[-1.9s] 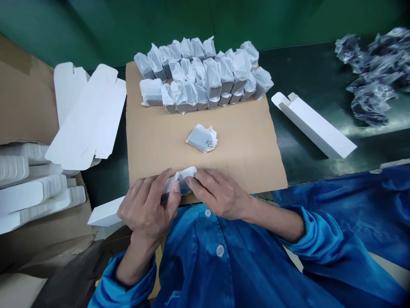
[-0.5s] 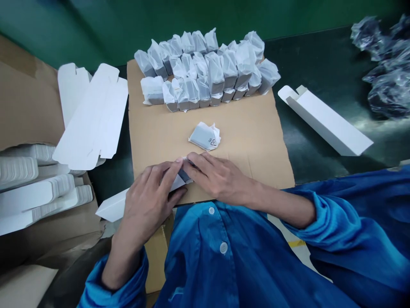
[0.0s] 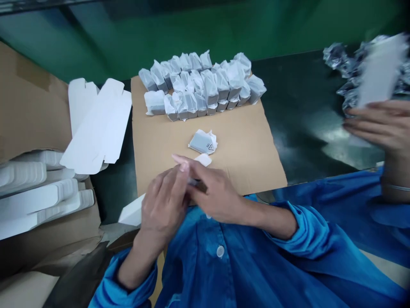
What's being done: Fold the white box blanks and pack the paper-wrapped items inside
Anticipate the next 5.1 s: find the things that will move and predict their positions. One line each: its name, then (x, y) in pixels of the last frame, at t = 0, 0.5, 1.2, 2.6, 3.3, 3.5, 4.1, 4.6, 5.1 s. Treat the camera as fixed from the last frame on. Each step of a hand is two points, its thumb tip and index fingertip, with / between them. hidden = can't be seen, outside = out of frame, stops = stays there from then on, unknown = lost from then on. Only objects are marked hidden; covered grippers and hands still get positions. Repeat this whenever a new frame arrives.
white cardboard box: (151, 195) (314, 145) stops
white cardboard box: (98, 127) (103, 119) (68, 120) (201, 184) (196, 214) (196, 215) (190, 214) (190, 207) (186, 169)
left hand: (187, 187)/(190, 165) (113, 145)/(82, 128) (55, 147)/(15, 130) (201, 232)/(133, 178) (204, 193)/(190, 181) (206, 192)/(186, 174) (204, 192)/(166, 170) (203, 196)/(168, 163) (169, 173)/(156, 144)
right hand: (182, 185)/(169, 158) (326, 88)/(328, 63) (182, 181)/(171, 163) (219, 191)/(221, 166) (199, 149)/(200, 166) (187, 191)/(187, 176) (186, 183)/(187, 178) (195, 196)/(182, 196) (210, 147)/(204, 138)

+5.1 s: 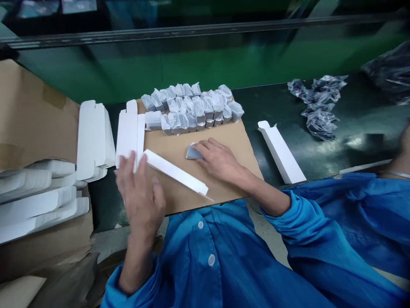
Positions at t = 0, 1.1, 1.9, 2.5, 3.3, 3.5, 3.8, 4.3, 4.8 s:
white cardboard box: (177, 174) (186, 180) (182, 187) (185, 186) (263, 157) stops
white cardboard box: (127, 137) (127, 137) (127, 137) (127, 137) (130, 144) (171, 158) (198, 157) (179, 180) (186, 178)
white cardboard box: (140, 141) (140, 141) (140, 141) (140, 141) (119, 139) (151, 152) (137, 156) (129, 151) (129, 151)
paper-wrapped item: (195, 151) (249, 155) (225, 174) hidden hidden hidden hidden hidden hidden
left hand: (163, 177)/(153, 151) (204, 194)/(214, 177) (204, 191)/(215, 192) (211, 184)/(224, 173) (136, 185)/(133, 171) (178, 199)/(172, 183) (157, 185)/(152, 168) (145, 168)/(146, 152) (156, 176)/(163, 169)
right hand: (200, 155)/(195, 148) (248, 163)/(246, 149) (227, 177)/(218, 170) (211, 178)/(209, 157) (159, 185)/(161, 161) (167, 160)/(164, 154) (196, 159)/(192, 149) (198, 190)/(186, 172) (196, 192)/(189, 158)

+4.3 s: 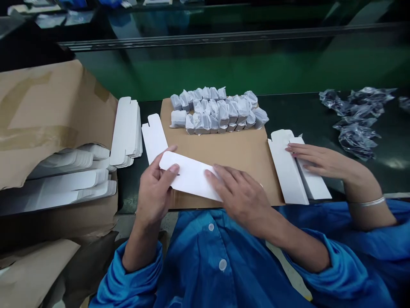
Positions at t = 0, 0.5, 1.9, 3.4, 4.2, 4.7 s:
white cardboard box: (200, 179) (208, 177) (225, 181) (213, 204) (196, 193) (194, 190)
paper-wrapped item: (178, 119) (178, 119) (178, 119) (178, 119) (178, 119) (169, 104)
left hand: (174, 163)/(173, 149) (181, 172)/(186, 167) (187, 179)/(193, 167) (217, 193)/(202, 156) (194, 167)/(180, 153) (193, 196)/(217, 185)
right hand: (218, 192)/(208, 173) (215, 193)/(214, 160) (238, 181)/(232, 166) (214, 174)/(211, 171) (183, 145)/(175, 140) (174, 113)/(171, 105)

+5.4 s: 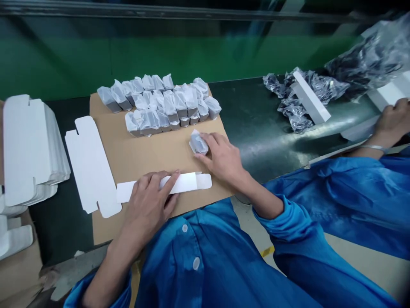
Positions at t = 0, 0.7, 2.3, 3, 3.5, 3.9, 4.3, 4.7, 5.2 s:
white cardboard box: (161, 187) (161, 190) (153, 202) (153, 198) (205, 169) (244, 146) stops
white cardboard box: (93, 167) (93, 167) (93, 167) (93, 167) (91, 167) (146, 160) (158, 191) (172, 190) (146, 193)
paper-wrapped item: (199, 143) (205, 151) (203, 190) hidden hidden hidden hidden hidden hidden
left hand: (173, 191)/(177, 172) (181, 195)/(202, 191) (178, 208)/(195, 209) (191, 202)/(198, 185) (106, 186)/(59, 175) (164, 226)/(138, 205) (121, 191)/(124, 185) (130, 198)/(134, 192) (150, 207)/(96, 181)
right hand: (199, 149)/(201, 135) (211, 161)/(206, 148) (210, 194)/(202, 186) (195, 199)/(189, 169) unknown

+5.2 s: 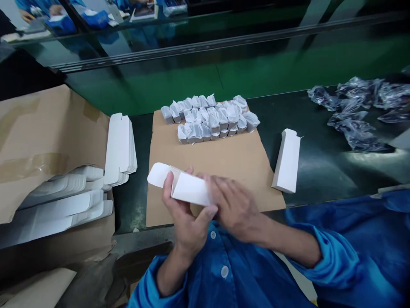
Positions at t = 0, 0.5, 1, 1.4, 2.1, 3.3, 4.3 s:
white cardboard box: (199, 190) (203, 220) (208, 216) (205, 214) (201, 219) (190, 189) (177, 191)
paper-wrapped item: (182, 133) (182, 133) (182, 133) (182, 133) (182, 133) (182, 133) (218, 160)
left hand: (204, 201)/(169, 174) (208, 199)/(191, 172) (204, 195)/(210, 188) (204, 194)/(203, 187) (205, 198)/(187, 172) (197, 202)/(197, 181) (199, 194)/(217, 187)
right hand: (210, 201)/(207, 171) (200, 195)/(190, 181) (204, 163)/(205, 173) (201, 175)/(199, 178) (204, 189)/(195, 189) (194, 158)/(188, 156) (220, 167)/(220, 153)

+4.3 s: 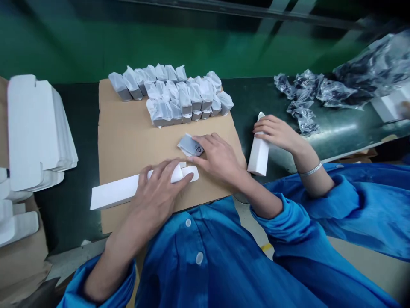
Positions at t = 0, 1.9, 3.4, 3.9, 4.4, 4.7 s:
white cardboard box: (141, 186) (270, 148) stops
white cardboard box: hidden (24, 129) (187, 189) (156, 166) (158, 219) (162, 217)
left hand: (170, 186)/(190, 176) (61, 158)/(62, 147) (144, 200)/(146, 192) (153, 222)/(92, 174) (172, 195)/(151, 175) (175, 195)/(162, 177)
right hand: (193, 153)/(193, 137) (267, 120)/(258, 108) (186, 197)/(172, 179) (184, 173)/(184, 151) (163, 174)/(151, 164) (158, 169)/(167, 169)

